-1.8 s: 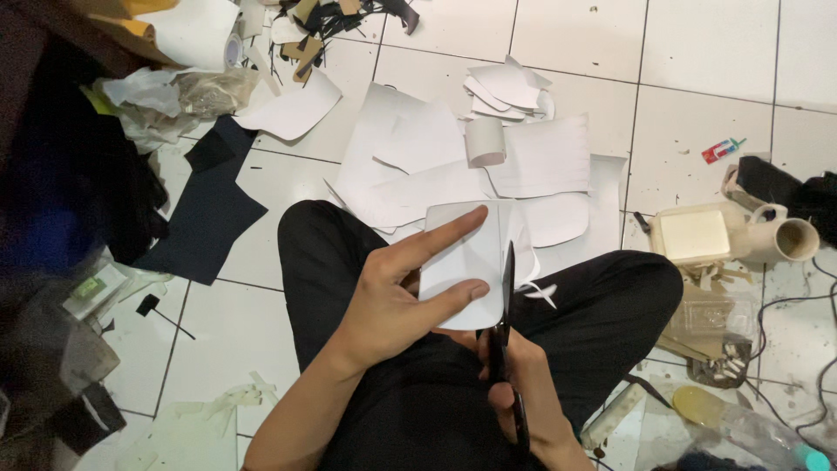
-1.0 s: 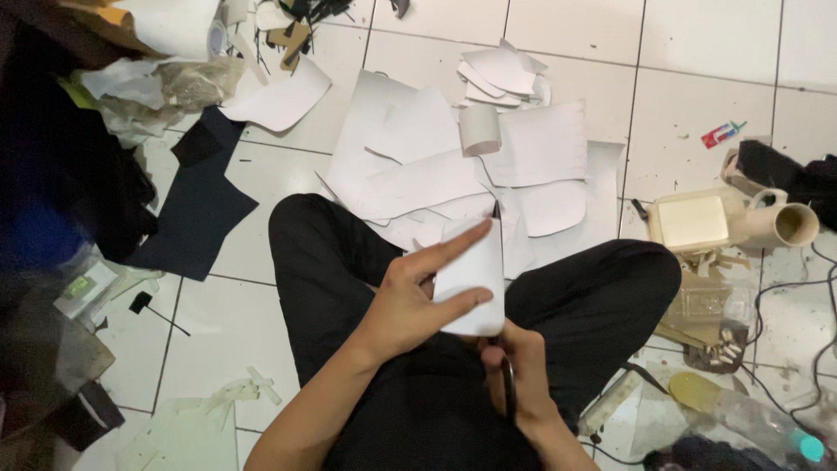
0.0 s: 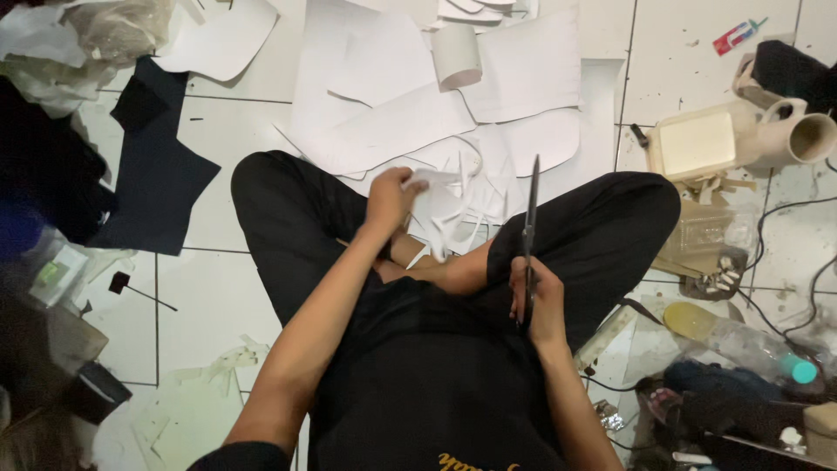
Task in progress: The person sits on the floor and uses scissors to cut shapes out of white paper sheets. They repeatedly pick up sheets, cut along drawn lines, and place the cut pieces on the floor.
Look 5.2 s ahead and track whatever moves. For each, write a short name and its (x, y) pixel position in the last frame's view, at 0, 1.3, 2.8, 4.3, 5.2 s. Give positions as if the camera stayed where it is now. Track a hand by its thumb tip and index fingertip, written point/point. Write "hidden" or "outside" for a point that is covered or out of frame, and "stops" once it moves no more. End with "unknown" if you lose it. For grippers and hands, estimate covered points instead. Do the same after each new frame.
black scissors: (528, 238) (491, 247) (475, 264) (456, 281) (461, 273)
white paper with a traced rounded outline: (438, 196) (289, 193) (344, 233) (316, 200) (312, 203)
left hand: (426, 183)/(413, 174) (408, 191)/(390, 152) (457, 245)/(453, 191) (420, 224)/(391, 163) (423, 229)/(394, 158)
right hand: (515, 255)/(512, 290) (480, 292)/(458, 255) (471, 339)/(473, 316) (458, 361)/(433, 309) (451, 335)/(470, 332)

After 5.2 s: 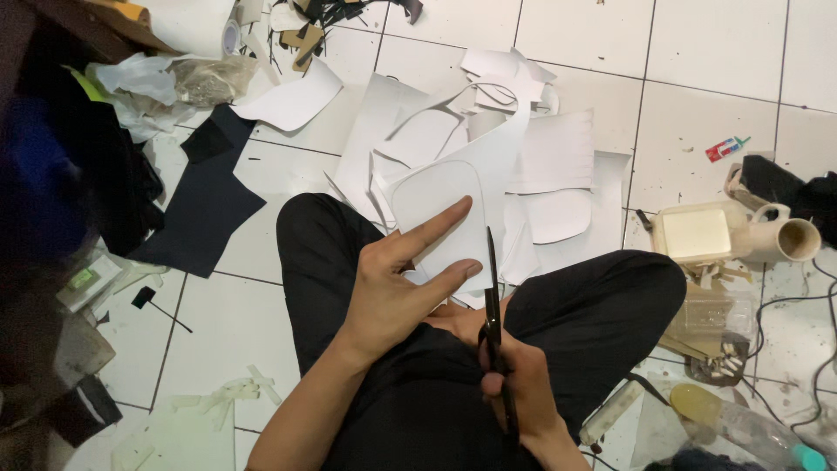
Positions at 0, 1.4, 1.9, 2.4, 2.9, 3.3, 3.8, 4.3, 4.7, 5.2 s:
white paper with a traced rounded outline: (441, 216) (467, 286) (460, 286) (466, 305) (462, 316) (442, 319) (425, 314) (444, 241) (420, 272) (418, 264)
left hand: (475, 264)/(460, 203) (475, 287)/(479, 233) (451, 243)/(460, 241) (459, 270)/(454, 296) (465, 280)/(460, 301) (458, 275)/(413, 302) (457, 275)/(418, 298) (482, 329)/(489, 295) (478, 279)/(462, 243) (476, 287)/(464, 248)
right hand: (485, 367)/(494, 373) (510, 385)/(483, 374) (497, 381)/(470, 384) (509, 382)/(476, 369) (520, 394)/(481, 369) (526, 403)/(476, 369) (524, 409)/(515, 397) (525, 371)/(478, 384) (497, 381)/(469, 359) (516, 399)/(483, 380)

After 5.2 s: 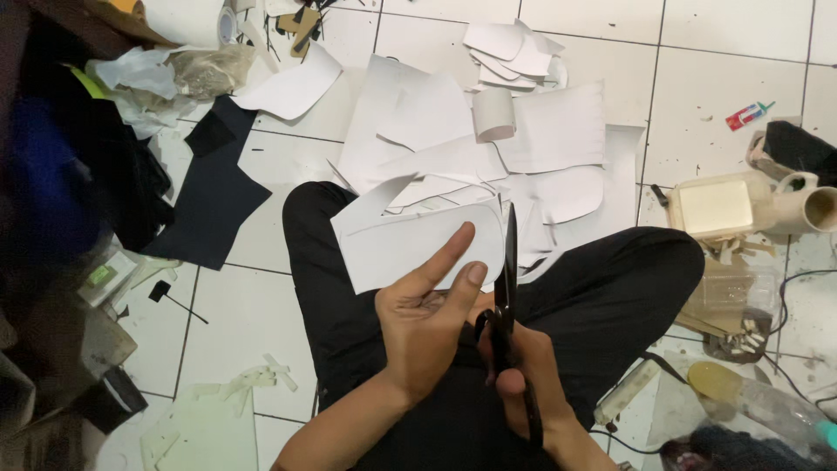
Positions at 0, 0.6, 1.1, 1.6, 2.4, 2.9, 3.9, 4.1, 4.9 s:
black scissors: (505, 301) (510, 296) (508, 287) (500, 285) (501, 285) (503, 303) (508, 310) (520, 305) (567, 280)
white paper with a traced rounded outline: (418, 249) (425, 243) (425, 234) (422, 211) (428, 208) (432, 213) (462, 242) (481, 259) (519, 71)
left hand: (479, 271)/(466, 231) (483, 281)/(478, 238) (469, 277)/(473, 230) (466, 248)/(467, 204) (479, 243)/(462, 187) (480, 262)/(468, 182) (490, 290)/(481, 186) (501, 311)/(512, 205) (527, 82)/(508, 68)
right hand: (521, 383)/(489, 364) (532, 385)/(495, 365) (537, 381)/(501, 362) (522, 352)/(461, 329) (515, 382)/(487, 352) (513, 367)/(506, 371) (517, 380)/(488, 358) (527, 371)/(483, 333) (565, 288)/(539, 324)

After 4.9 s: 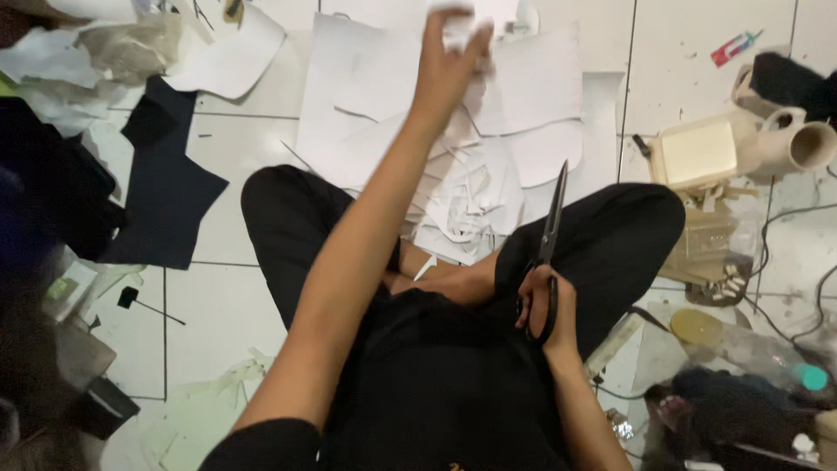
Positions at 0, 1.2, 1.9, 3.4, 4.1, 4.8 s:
black scissors: (547, 249) (553, 246) (555, 255) (451, 350) (449, 378) (454, 373)
large white paper sheet with curled end: (530, 85) (528, 77) (486, 78) outside (393, 383) (425, 389)
left hand: (490, 30)/(469, 13) (468, 76)/(421, 52) (432, 102)/(448, 90) (327, 330)/(304, 246) (393, 363)/(416, 299) (399, 372)/(438, 309)
right hand: (545, 258)/(521, 296) (544, 263)/(526, 291) (555, 274)/(525, 293) (470, 406)/(430, 364) (477, 462)/(443, 411) (474, 452)/(487, 431)

